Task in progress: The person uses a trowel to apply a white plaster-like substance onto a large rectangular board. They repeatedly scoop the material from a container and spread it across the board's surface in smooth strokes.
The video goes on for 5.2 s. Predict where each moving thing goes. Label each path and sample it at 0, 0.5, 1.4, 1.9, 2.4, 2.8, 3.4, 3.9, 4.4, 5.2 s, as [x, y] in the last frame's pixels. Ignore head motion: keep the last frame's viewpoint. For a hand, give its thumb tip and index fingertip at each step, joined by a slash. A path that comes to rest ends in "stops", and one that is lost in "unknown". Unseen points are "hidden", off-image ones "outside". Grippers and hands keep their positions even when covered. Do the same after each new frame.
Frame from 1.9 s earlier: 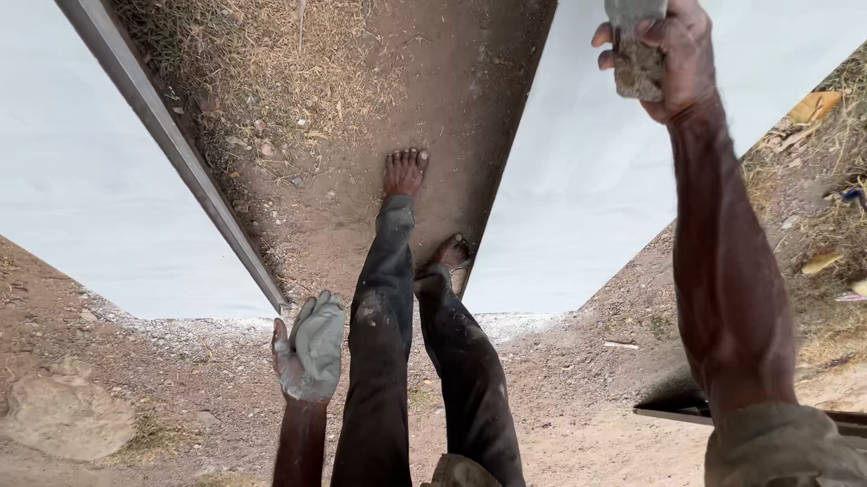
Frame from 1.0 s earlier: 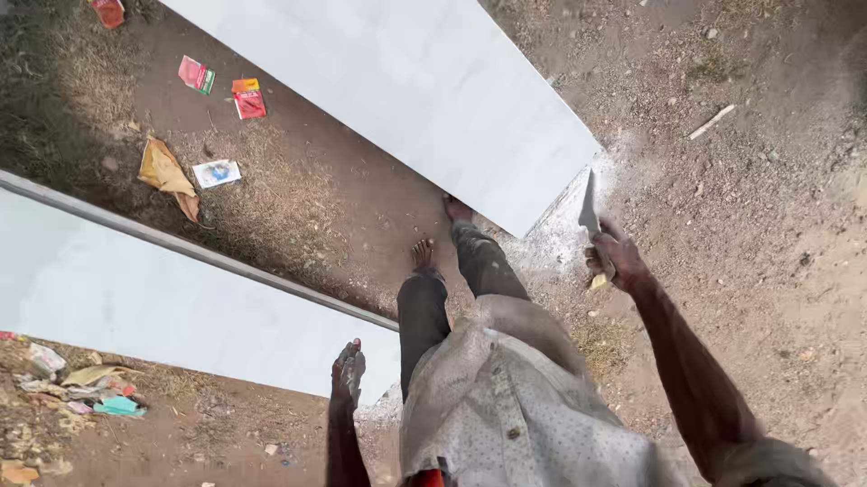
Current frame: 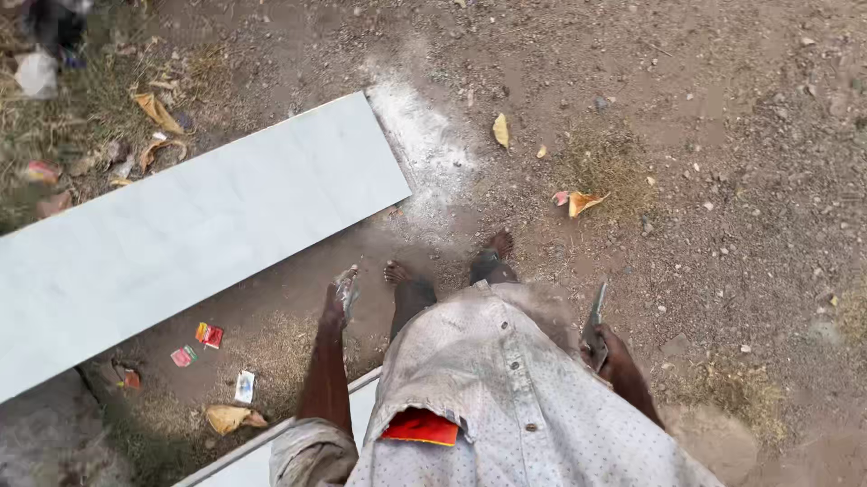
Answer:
wide metal putty scraper: [595, 322] [700, 296] outside outside outside outside outside outside outside outside
left hand: [346, 294]/[359, 290] [591, 123]/[579, 138] outside outside outside outside outside outside unknown
right hand: [596, 320]/[587, 327] [716, 290]/[689, 292] outside outside outside outside outside outside outside outside

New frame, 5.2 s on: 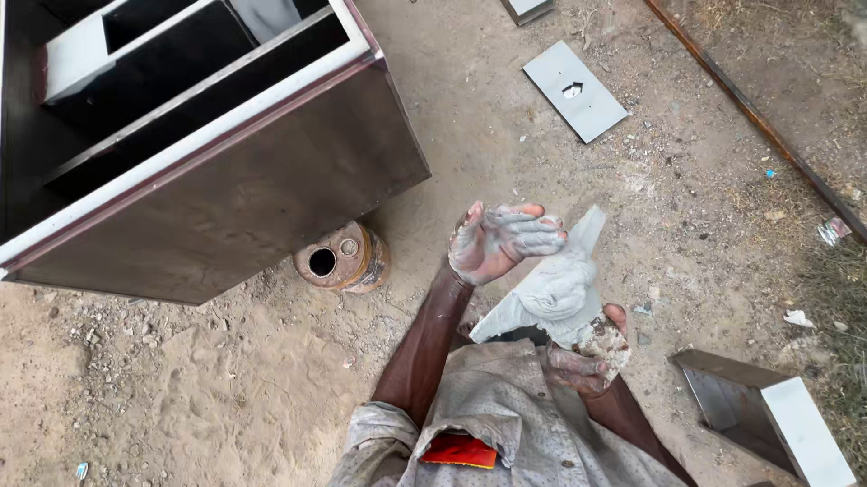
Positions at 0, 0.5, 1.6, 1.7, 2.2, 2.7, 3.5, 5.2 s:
wide metal putty scraper: [562, 300] outside outside outside outside outside outside outside
left hand: [474, 207]/[540, 217] outside outside outside outside outside outside outside
right hand: [598, 306]/[540, 288] outside outside outside outside outside outside outside

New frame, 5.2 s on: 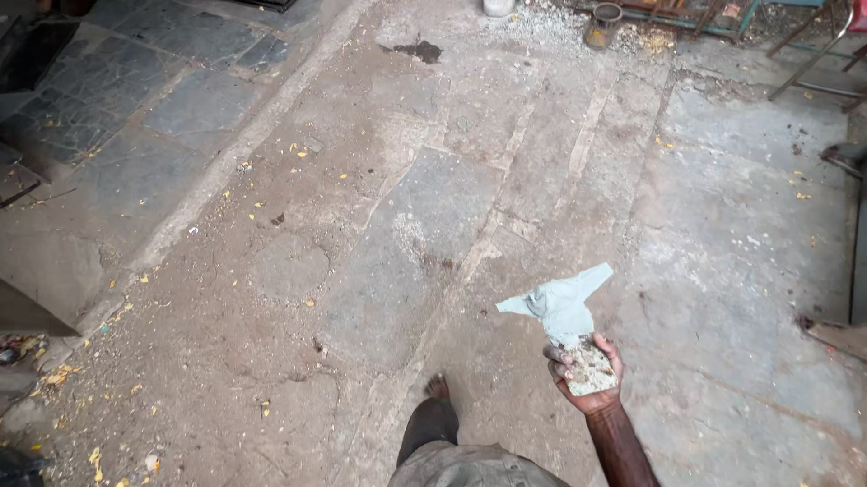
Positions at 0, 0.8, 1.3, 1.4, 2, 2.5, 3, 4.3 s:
wide metal putty scraper: [569, 325] [497, 33] outside outside outside outside outside outside
left hand: [360, 434]/[374, 440] [363, 118]/[377, 134] outside/[390, 11] outside outside outside outside outside
right hand: [600, 334]/[569, 332] [512, 33]/[496, 34] outside outside outside outside outside outside

